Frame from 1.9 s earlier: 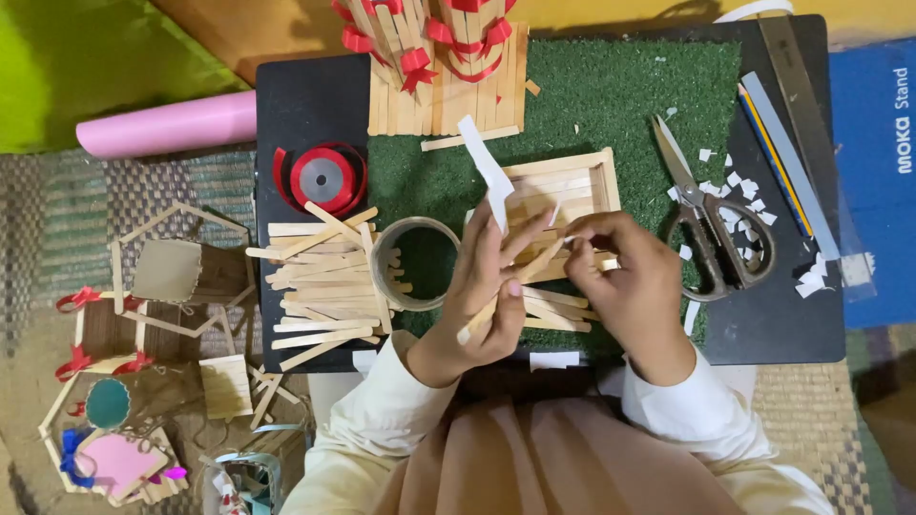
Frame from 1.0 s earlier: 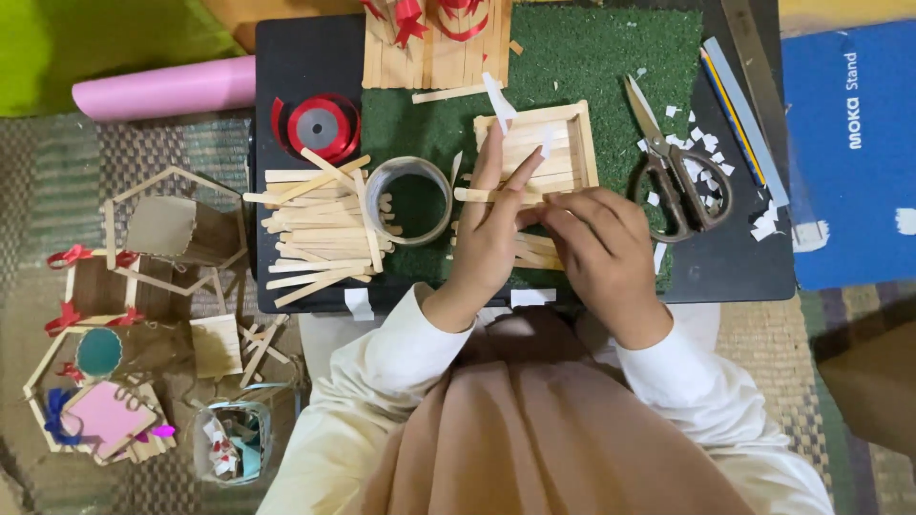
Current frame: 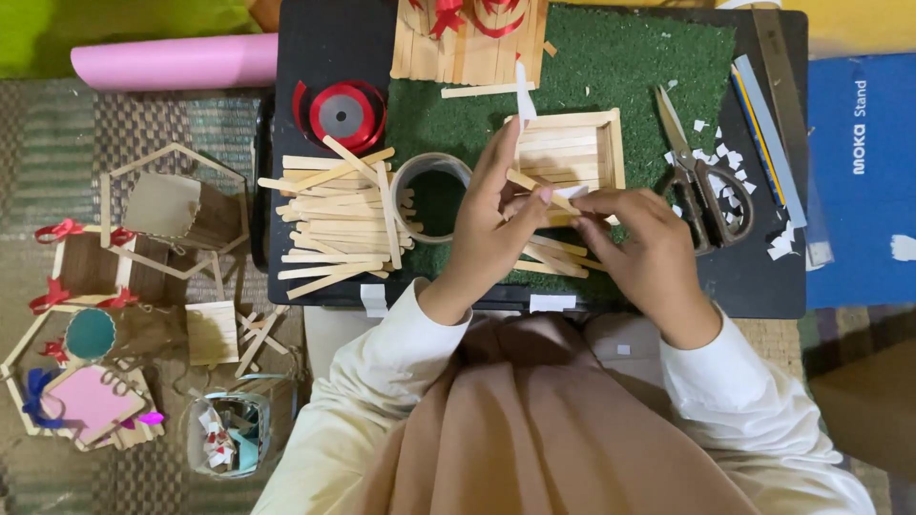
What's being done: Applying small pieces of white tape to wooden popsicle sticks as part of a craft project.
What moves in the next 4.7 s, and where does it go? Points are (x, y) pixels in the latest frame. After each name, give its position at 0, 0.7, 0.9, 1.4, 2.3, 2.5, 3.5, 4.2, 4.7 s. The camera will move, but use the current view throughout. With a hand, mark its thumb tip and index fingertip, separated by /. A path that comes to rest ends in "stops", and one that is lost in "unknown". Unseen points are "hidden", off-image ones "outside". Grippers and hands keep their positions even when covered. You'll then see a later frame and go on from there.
wooden popsicle stick: (545, 193) (555, 228) (553, 228) (559, 227) stops
white tape strip: (522, 93) (554, 86) (554, 91) stops
left hand: (545, 192)/(512, 117) (519, 213)/(562, 137) (510, 220)/(562, 141) (513, 218)/(562, 143) (511, 217)/(562, 137) (518, 214)/(561, 138) (512, 211)/(557, 136) (514, 209)/(556, 135) (534, 224)/(558, 139)
right hand: (585, 216)/(576, 203) (614, 231)/(601, 228) (611, 233)/(602, 230) (612, 237)/(600, 230) (608, 236)/(599, 232) (605, 239)/(597, 233) (615, 230)/(603, 226) (609, 230)/(600, 229) (607, 231)/(596, 228)

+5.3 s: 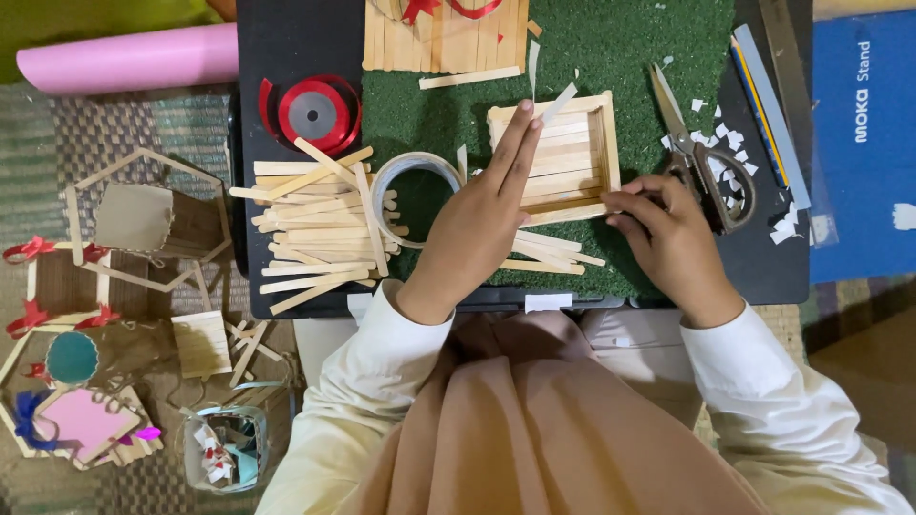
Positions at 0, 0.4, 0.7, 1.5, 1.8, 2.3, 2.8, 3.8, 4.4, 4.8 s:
wooden popsicle stick: hidden hidden hidden (549, 163) (467, 218) (491, 237) (457, 218) (484, 212) (526, 254) (532, 258)
white tape strip: (532, 69) (536, 68) (531, 66) (456, 61) (462, 70) (502, 111) (325, 117) (379, 126) (469, 305) (490, 335)
white tape strip: (558, 103) (559, 103) (556, 100) (481, 52) (497, 56) (526, 72) (387, 58) (450, 65) (471, 161) (485, 204)
short white tape strip: hidden hidden hidden (517, 95) (530, 98) (554, 114) (445, 78) (532, 124) (543, 161) (563, 183)
left hand: (517, 211)/(534, 122) (515, 211)/(537, 122) (517, 210)/(534, 120) (500, 196)/(471, 88) (449, 176)/(473, 91) (491, 213)/(515, 113) (408, 201)/(363, 133) (503, 196)/(408, 138) (534, 237)/(452, 287) (547, 244)/(472, 314)
right hand: (617, 220)/(611, 197) (618, 216)/(613, 200) (620, 222)/(610, 207) (586, 209)/(584, 191) (553, 194)/(540, 183) (540, 197)/(547, 187) (542, 211)/(554, 158) (577, 188)/(573, 183) (575, 185)/(568, 199) (573, 193)/(576, 205)

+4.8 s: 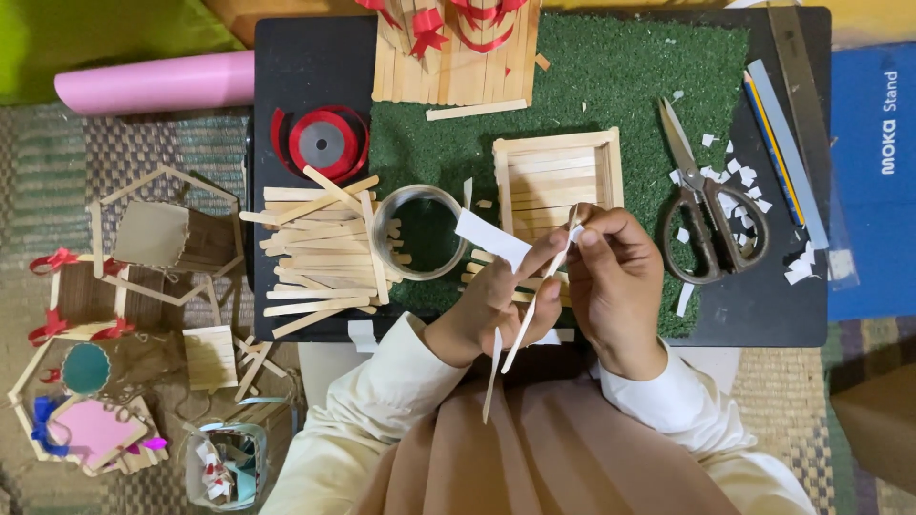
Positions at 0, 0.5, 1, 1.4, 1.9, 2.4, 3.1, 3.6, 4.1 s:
wooden popsicle stick: (538, 295) (505, 309) (485, 322) (482, 328) (466, 315) (466, 288) (467, 259) (541, 220) (553, 221)
white tape strip: (492, 372) (423, 266) (442, 265) (442, 285) (423, 228) (424, 174) (444, 136) (400, 141) (455, 134)
white tape strip: (492, 239) (455, 172) (461, 190) (436, 204) (427, 166) (453, 139) (499, 129) (500, 156) (521, 161)
short white tape strip: (571, 222) (524, 192) (531, 212) (535, 236) (534, 224) (534, 190) (536, 162) (500, 182) (544, 212)
left hand: (555, 278)/(473, 355) (547, 266)/(447, 239) (536, 278)/(455, 219) (529, 280)/(445, 242) (524, 265)/(423, 230) (535, 261)/(426, 181) (534, 239)/(448, 156) (473, 221)/(402, 164) (513, 226)/(449, 154)
right hand: (582, 231)/(584, 243) (557, 251)/(562, 265) (542, 267)/(544, 276) (538, 279)/(543, 269) (553, 256)/(553, 252) (553, 250)/(545, 250) (551, 243)/(552, 252) (620, 207)/(622, 208) (631, 199)/(623, 195)

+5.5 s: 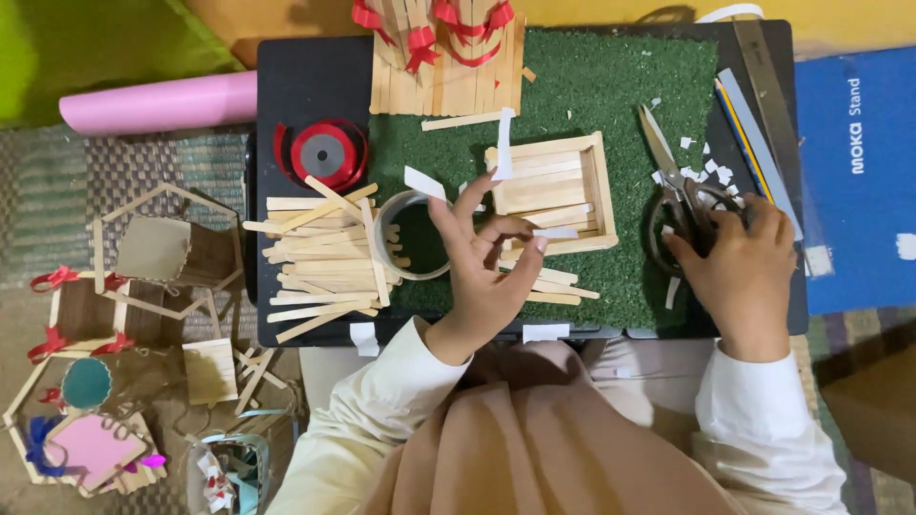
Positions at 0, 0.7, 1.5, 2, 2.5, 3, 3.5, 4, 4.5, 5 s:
metal scissors with dark handles: (678, 189) (640, 319) (610, 319) (631, 315) (597, 325) (603, 319) (608, 321) (600, 319) (609, 316) (623, 321)
white tape strip: (425, 183) (394, 156) (439, 158) (384, 157) (522, 116) (474, 125) (430, 134) (469, 140) (469, 138) (497, 122)
white tape strip: (504, 143) (497, 163) (535, 177) (481, 143) (507, 140) (537, 137) (500, 141) (536, 161) (540, 161) (539, 128)
short white tape strip: (555, 233) (529, 219) (558, 248) (513, 189) (551, 238) (534, 251) (535, 223) (560, 241) (555, 243) (567, 193)
left hand: (536, 247)/(437, 195) (511, 239)/(416, 175) (545, 259)/(436, 181) (514, 239)/(399, 176) (532, 276)/(513, 169) (538, 275)/(532, 219) (523, 240)/(444, 156) (545, 257)/(471, 163) (546, 259)/(472, 162) (547, 268)/(499, 152)
right hand: (675, 236)/(719, 217) (644, 416)/(618, 321) (629, 421)/(613, 332) (621, 409)/(626, 305) (590, 402)/(633, 311) (608, 398)/(634, 312) (605, 410)/(601, 325) (604, 412)/(593, 308) (622, 404)/(620, 331) (627, 393)/(664, 320)

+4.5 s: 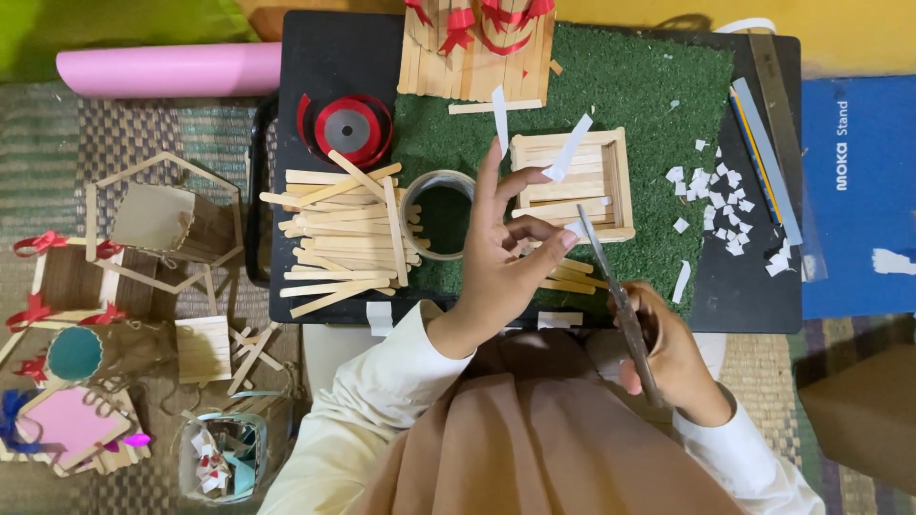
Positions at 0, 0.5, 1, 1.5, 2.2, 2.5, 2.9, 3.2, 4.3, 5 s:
metal scissors with dark handles: (621, 305) (628, 313) (615, 323) (663, 318) (626, 306) (622, 304) (687, 253) (673, 221) (664, 242) (668, 261)
white tape strip: (501, 120) (528, 108) (590, 125) (497, 97) (520, 123) (506, 123) (496, 136) (574, 181) (544, 148) (452, 141)
white tape strip: (570, 147) (569, 116) (554, 103) (537, 90) (567, 137) (553, 133) (551, 127) (557, 130) (579, 141) (521, 127)
short white tape strip: (578, 229) (591, 182) (608, 210) (568, 195) (571, 218) (568, 214) (569, 219) (600, 249) (602, 254) (555, 213)
left hand: (567, 245)/(501, 145) (562, 256)/(529, 136) (538, 273)/(600, 184) (553, 226)/(490, 120) (562, 227)/(501, 144) (556, 222)/(487, 142) (558, 223)/(482, 146) (584, 253)/(547, 183) (586, 252)/(519, 161) (542, 220)/(441, 155)
right hand: (627, 391)/(620, 324) (623, 385)/(661, 316) (620, 403)/(637, 323) (662, 418)/(649, 307) (629, 401)/(613, 319) (629, 400)/(613, 321) (646, 307)/(651, 277) (605, 258)/(614, 259) (606, 256)/(619, 256) (609, 326)/(639, 253)

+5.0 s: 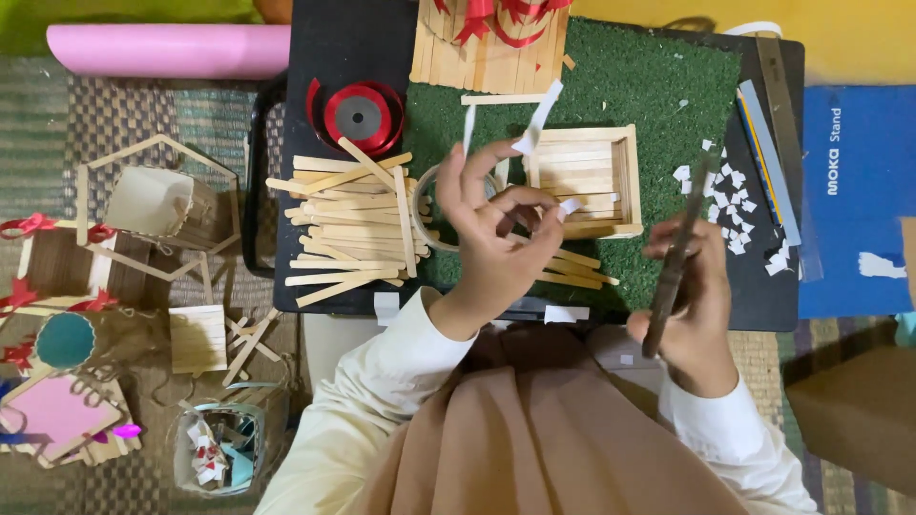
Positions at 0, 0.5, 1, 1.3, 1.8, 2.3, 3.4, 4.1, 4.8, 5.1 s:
metal scissors with dark handles: (676, 257) (621, 291) (623, 293) (666, 281) (636, 292) (623, 299) (712, 210) (665, 188) (567, 220) (555, 221)
white tape strip: (468, 129) (494, 115) (505, 107) (495, 99) (535, 110) (577, 100) (530, 86) (509, 100) (285, 79) (343, 77)
white tape strip: (540, 117) (561, 123) (566, 129) (553, 111) (592, 111) (602, 119) (621, 198) (588, 194) (447, 151) (478, 161)
short white tape strip: (570, 206) (583, 215) (582, 215) (565, 210) (587, 218) hidden hidden hidden hidden hidden
left hand: (553, 213)/(458, 143) (566, 222)/(475, 134) (565, 223)/(486, 130) (559, 216)/(486, 125) (567, 219)/(525, 128) (556, 236)/(551, 125) (569, 212)/(520, 109) (563, 199)/(501, 117) (442, 159)/(317, 98) (480, 171)/(374, 100)
right hand: (616, 321)/(644, 249) (608, 375)/(617, 297) (610, 369)/(630, 309) (636, 349)/(656, 291) (629, 345)/(664, 307) (612, 368)/(649, 309) (635, 206)/(645, 215) (600, 198)/(606, 197) (535, 289)/(567, 218) (524, 288)/(559, 221)

